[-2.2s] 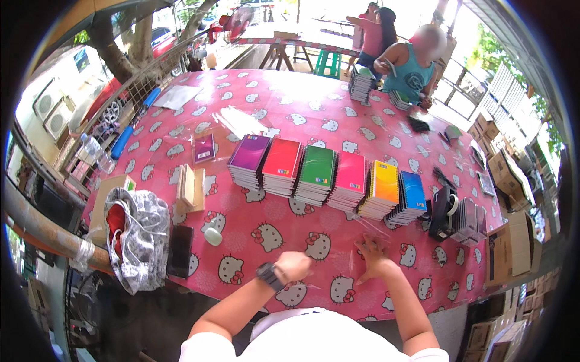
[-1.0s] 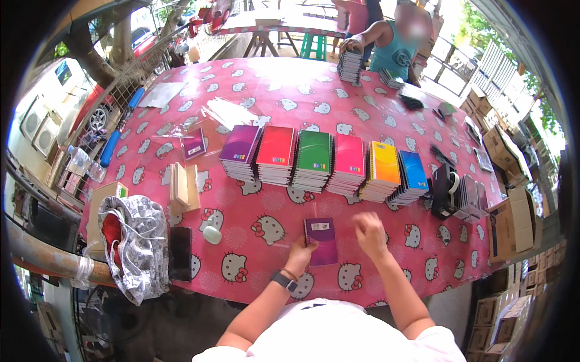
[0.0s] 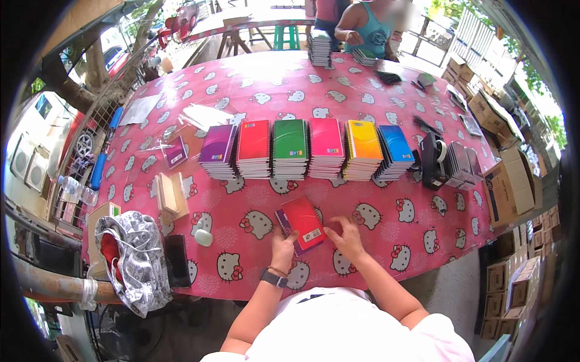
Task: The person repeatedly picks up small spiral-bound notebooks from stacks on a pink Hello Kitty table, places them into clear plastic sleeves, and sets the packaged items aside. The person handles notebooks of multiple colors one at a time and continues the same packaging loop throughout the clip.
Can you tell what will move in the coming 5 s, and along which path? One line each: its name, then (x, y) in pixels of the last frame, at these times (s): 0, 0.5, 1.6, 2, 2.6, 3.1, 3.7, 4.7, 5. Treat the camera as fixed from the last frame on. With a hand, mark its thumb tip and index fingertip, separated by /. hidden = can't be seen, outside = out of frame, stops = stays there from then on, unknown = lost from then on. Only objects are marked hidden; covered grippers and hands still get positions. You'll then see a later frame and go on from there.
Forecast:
red spiral notebook: (304, 223) (308, 225) (308, 226) (307, 226) (320, 226) hidden hidden hidden hidden
green spiral notebook: (290, 138) (290, 138) (292, 140) (310, 167) (299, 225) (304, 225) (316, 215) hidden hidden
pink spiral notebook: (325, 137) (325, 137) (325, 137) (325, 137) (325, 137) (327, 137) (297, 225) (314, 236) (317, 237)
left hand: (297, 232)/(293, 222) (299, 232)/(292, 226) (299, 233)/(293, 225) (295, 231)/(291, 224) (291, 233)/(290, 227) (302, 233)/(294, 226) (297, 225)/(294, 221) (304, 231)/(300, 232) (306, 233)/(301, 229)
right hand: (326, 232)/(332, 220) (290, 158)/(298, 142) (295, 130)/(300, 112) (322, 166)/(323, 151) (330, 157)/(328, 149) (333, 129)/(335, 114) (326, 246)/(315, 238) (357, 137)/(340, 119) (360, 139)/(348, 127)

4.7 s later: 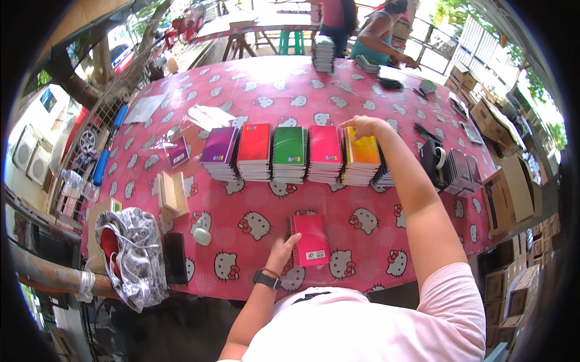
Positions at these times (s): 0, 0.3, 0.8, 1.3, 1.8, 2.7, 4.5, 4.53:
yellow spiral notebook: (363, 148) (366, 151) (366, 159) (366, 166) (307, 192) (314, 233) hidden hidden
left hand: (301, 234)/(298, 234) (303, 236)/(299, 232) (303, 233)/(299, 228) (302, 233)/(299, 235) (280, 220)/(297, 228) (301, 235)/(295, 240) (322, 256)/(317, 213) (322, 257)/(316, 214)
right hand: (356, 143)/(341, 125) (360, 145)/(348, 133) (362, 154)/(347, 142) (363, 163)/(349, 149) (339, 187)/(332, 186) (404, 157)/(414, 159) (334, 257)/(343, 213) (334, 257)/(344, 215)

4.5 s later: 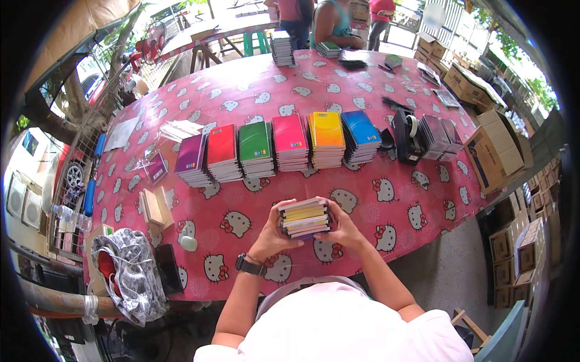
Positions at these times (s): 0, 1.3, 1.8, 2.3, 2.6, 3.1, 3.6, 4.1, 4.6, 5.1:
bundle of assorted spiral notebooks: (304, 219) (307, 221) (306, 219) (302, 219) (300, 218) (298, 214) (310, 214) (315, 213) (319, 214) (312, 216)
clear plastic wrapping sheet: hidden hidden hidden (336, 213) (341, 208) (344, 216) (329, 204) (319, 200) (317, 203) (311, 210)
left hand: (303, 241)/(289, 199) (310, 236)/(294, 211) (308, 229)/(297, 209) (302, 218)/(291, 222) (300, 216)/(291, 222) (299, 212)/(288, 217) (299, 219)/(296, 211) (312, 218)/(294, 204) (302, 214)/(299, 204) (292, 191)/(295, 191)
right hand: (315, 238)/(317, 196) (312, 239)/(315, 208) (318, 231)/(320, 203) (344, 212)/(349, 205) (350, 230)/(357, 218) (354, 221)/(356, 209) (327, 227)/(328, 210) (323, 243)/(319, 227) (320, 225)/(335, 197) (309, 223)/(330, 195)

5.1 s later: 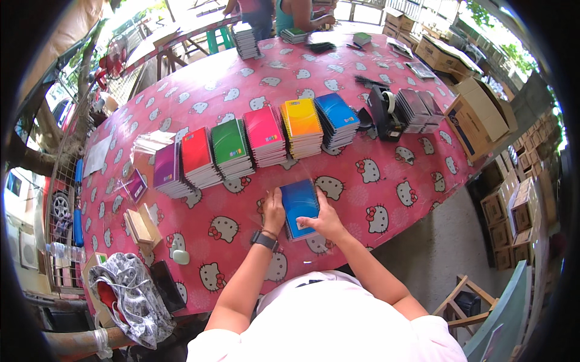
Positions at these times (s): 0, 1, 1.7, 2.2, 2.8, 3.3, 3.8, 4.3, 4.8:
clear plastic wrapping sheet: (299, 204) (296, 203) (279, 209) (296, 200) (295, 203) (299, 206) (303, 209) (300, 210) (305, 208)
left hand: (277, 186)/(280, 186) (281, 213)/(282, 206) (261, 212)/(240, 203) (294, 208)/(271, 180) (279, 219)/(278, 210) (293, 227)/(286, 208) (300, 226)/(288, 202) (309, 222)/(302, 195) (311, 226)/(302, 197)
right hand: (299, 218)/(316, 186) (303, 217)/(313, 182) (300, 218)/(299, 192) (293, 216)/(295, 211) (280, 225)/(292, 214) (298, 217)/(294, 211) (308, 238)/(298, 194) (303, 237)/(296, 189) (400, 127)/(402, 125)

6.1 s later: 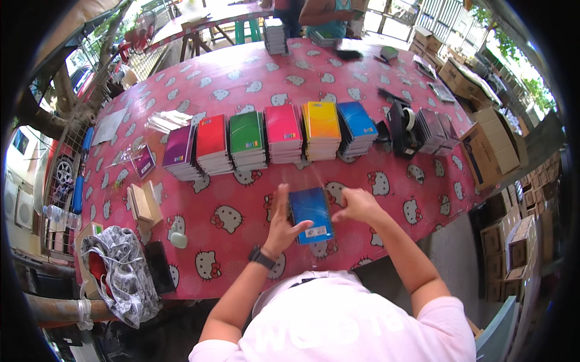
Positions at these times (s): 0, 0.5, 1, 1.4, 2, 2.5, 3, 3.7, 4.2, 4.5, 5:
bundle of assorted spiral notebooks: (310, 215) (306, 203) (306, 213) (305, 217) (305, 220) (303, 214) (301, 214) (298, 219) (297, 219) (298, 219) (302, 216)
clear plastic wrapping sheet: (310, 213) (306, 193) (306, 204) (306, 209) (303, 210) (304, 204) (299, 203) (297, 212) (297, 218) (299, 216) (302, 213)
left hand: (307, 221)/(282, 186) (309, 228)/(283, 189) (276, 214)/(284, 200) (288, 204)/(290, 204) (294, 241)/(295, 213) (285, 186)/(289, 164) (292, 231)/(297, 222) (270, 253)/(292, 225) (275, 249)/(304, 227) (278, 248)/(305, 230) (286, 251)/(310, 225)
right hand: (330, 220)/(341, 201) (318, 224)/(317, 188) (337, 209)/(322, 194) (319, 203)/(319, 198) (332, 243)/(324, 227) (340, 238)/(336, 218) (330, 240)/(311, 220) (336, 254)/(308, 239) (343, 191)/(328, 176) (413, 140)/(415, 144) (390, 152)/(392, 158)

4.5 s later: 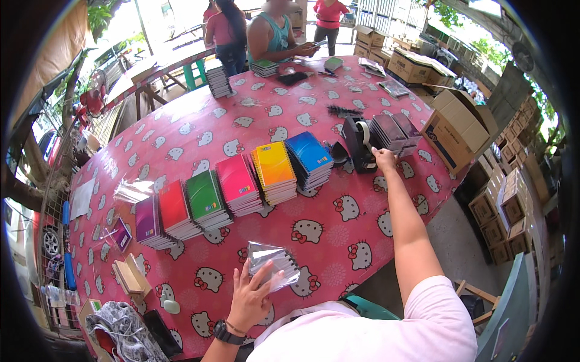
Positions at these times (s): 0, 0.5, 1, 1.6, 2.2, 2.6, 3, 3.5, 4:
left hand: (262, 298)/(281, 276) (270, 299)/(284, 272) (273, 303)/(284, 273) (282, 282)/(266, 257) (279, 279)/(277, 266) (270, 270)/(249, 249) (294, 295)/(282, 273) stops
right hand: (373, 148)/(376, 151) (352, 169)/(355, 174) (267, 264)/(283, 253) (288, 277)/(286, 269) (286, 285)/(278, 263) (276, 273)/(279, 260) (278, 249)/(280, 248) (374, 146)/(376, 148) (316, 184)/(319, 188)

